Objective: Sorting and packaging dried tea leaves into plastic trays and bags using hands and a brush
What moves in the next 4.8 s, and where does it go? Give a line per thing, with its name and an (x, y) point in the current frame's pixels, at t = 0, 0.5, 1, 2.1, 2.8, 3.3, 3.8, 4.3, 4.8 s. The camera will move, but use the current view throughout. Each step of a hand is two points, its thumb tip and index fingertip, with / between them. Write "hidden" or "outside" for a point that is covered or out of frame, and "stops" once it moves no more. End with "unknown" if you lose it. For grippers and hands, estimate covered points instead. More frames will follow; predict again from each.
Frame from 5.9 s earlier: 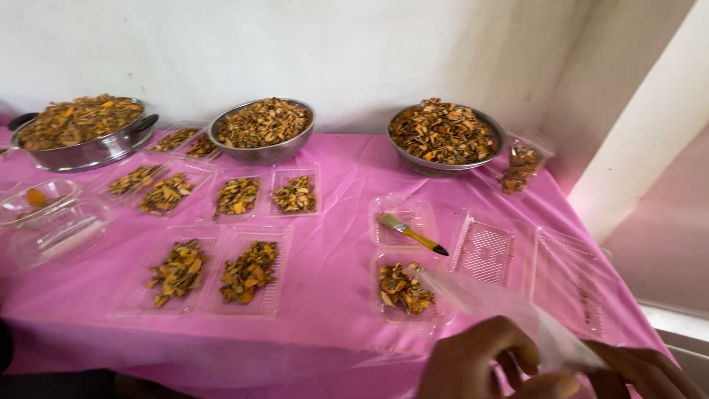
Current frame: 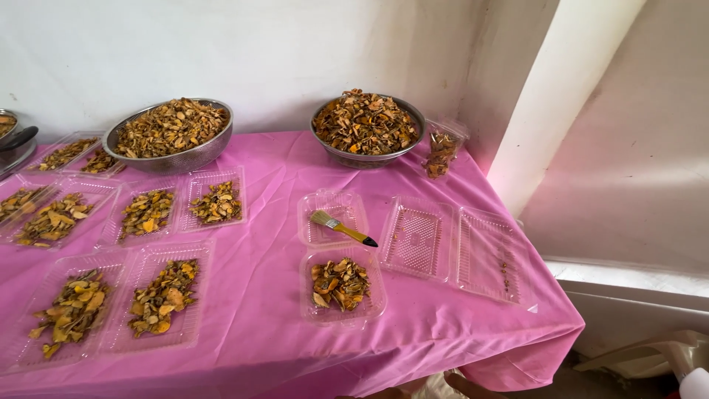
clear zip bag: hidden (293, 227) (330, 161) (334, 176) (337, 183) (339, 193) (334, 196) stops
handful of dried leaves: hidden hidden hidden (352, 249) (363, 117) (366, 156) (359, 158) (353, 174) hidden

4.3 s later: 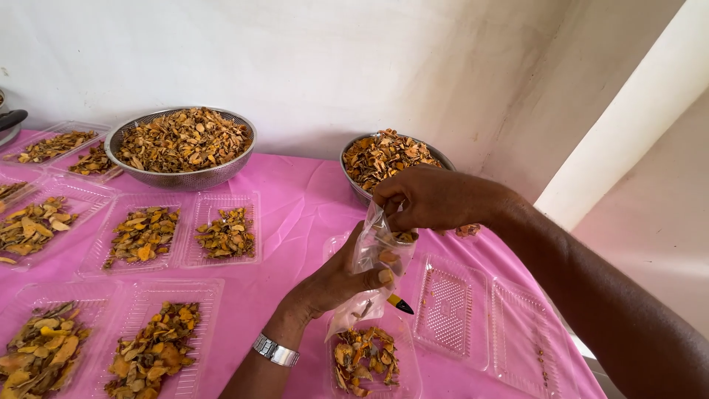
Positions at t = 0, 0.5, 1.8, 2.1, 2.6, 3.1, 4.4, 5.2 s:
clear zip bag: (374, 266) (373, 266) (356, 240) (356, 239) (356, 243) (368, 251) (372, 271) (370, 266)
handful of dried leaves: hidden hidden (352, 362) (360, 358) (378, 310) (403, 157) (383, 215) hidden
left hand: (402, 283)/(391, 222) (391, 275)/(396, 225) (372, 252)/(368, 200) (372, 251)/(367, 201) (372, 251)/(368, 202) (388, 269)/(382, 214) (375, 261)/(373, 216) (379, 259)/(393, 238)
right hand: (392, 223)/(382, 225) (390, 205)/(375, 212) (348, 378)/(337, 354) (349, 365)/(341, 355) (384, 321)/(371, 298) (404, 176)/(405, 149) (392, 221)/(375, 214) (411, 215)/(400, 197)

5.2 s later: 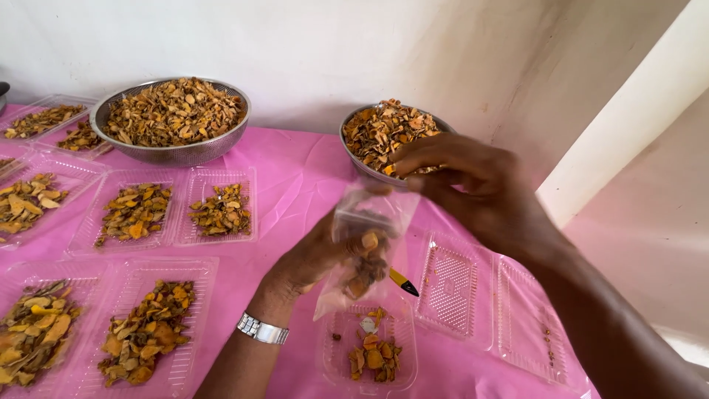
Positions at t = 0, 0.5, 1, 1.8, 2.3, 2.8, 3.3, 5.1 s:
clear zip bag: (366, 246) (346, 222) (345, 221) (353, 230) (364, 243) (364, 245) (364, 249) (362, 234)
handful of dried leaves: (374, 357) (374, 357) (362, 356) (407, 257) (380, 179) (376, 202) hidden hidden
left hand: (375, 239)/(392, 216) (355, 207)/(359, 163) (356, 206)/(362, 171) (373, 216)/(368, 171) (386, 245)/(378, 185) (390, 236)/(382, 184) (385, 241)/(382, 190) (377, 229)/(373, 176)
right hand: (411, 191)/(399, 170) (382, 377)/(350, 323) (364, 361)/(353, 348) (408, 259)/(394, 244) (385, 181)/(378, 157) (389, 200)/(367, 196) (384, 202)/(367, 189) unknown

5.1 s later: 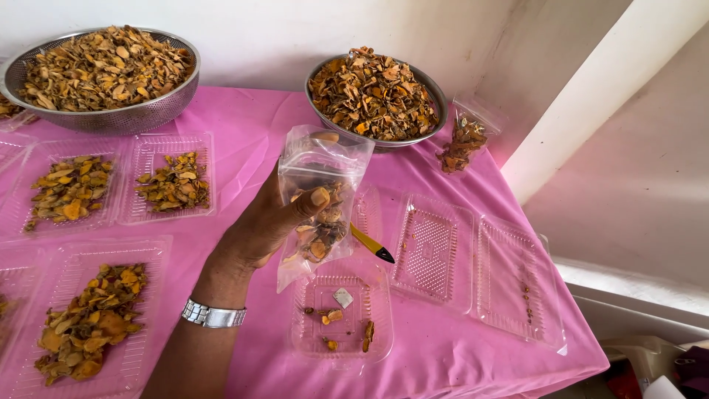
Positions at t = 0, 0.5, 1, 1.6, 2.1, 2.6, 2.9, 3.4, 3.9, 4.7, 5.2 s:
clear zip bag: (321, 202) (320, 192) (316, 187) (314, 178) (321, 173) (323, 175) (326, 178) (328, 177) (328, 193) (334, 206) (302, 175)
pinch of dried leaf bits: hidden hidden hidden hidden (379, 320) (382, 305) (360, 310) (361, 310) (377, 282) (339, 157) hidden
left hand: (335, 196)/(333, 135) (325, 183)/(328, 132) (319, 177)/(325, 123) (310, 173)/(323, 117) (325, 182)/(338, 135) (332, 187)/(344, 145) (335, 189)/(341, 142) (326, 184)/(335, 138) (335, 193)/(349, 155) (346, 215)/(356, 168) (297, 177)/(315, 123)

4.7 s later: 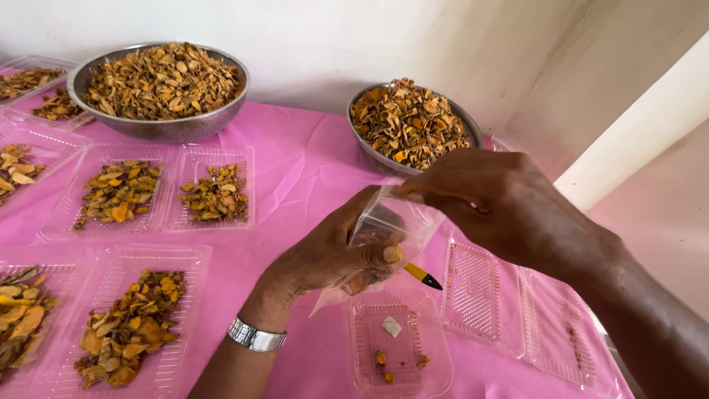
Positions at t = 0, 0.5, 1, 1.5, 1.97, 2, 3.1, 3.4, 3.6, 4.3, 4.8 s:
clear zip bag: (382, 238) (360, 207) (361, 203) (363, 205) (364, 207) (364, 207) (374, 220) (377, 229) (377, 231) (366, 204) (378, 209)
pinch of dried leaf bits: (383, 365) (383, 365) (383, 365) (385, 363) (380, 363) (380, 364) (442, 222) (413, 182) (401, 188) hidden hidden
left hand: (399, 251)/(403, 201) (364, 213)/(371, 155) (361, 209)/(368, 145) (364, 209)/(368, 146) (368, 211)/(373, 149) (368, 211)/(373, 149) (388, 225)/(398, 188) (396, 237)/(404, 191) (397, 237)/(407, 188) (374, 212)/(380, 168) (384, 220)/(386, 175)
right hand: (415, 200)/(396, 189) (423, 361)/(439, 350) (420, 357)/(427, 351) (380, 363)/(388, 353) (374, 372)/(373, 356) (375, 369)/(375, 358) (444, 235)/(436, 223) (419, 187)/(416, 184) (408, 190)/(399, 186) (404, 332)/(397, 321) (376, 366)/(387, 367)

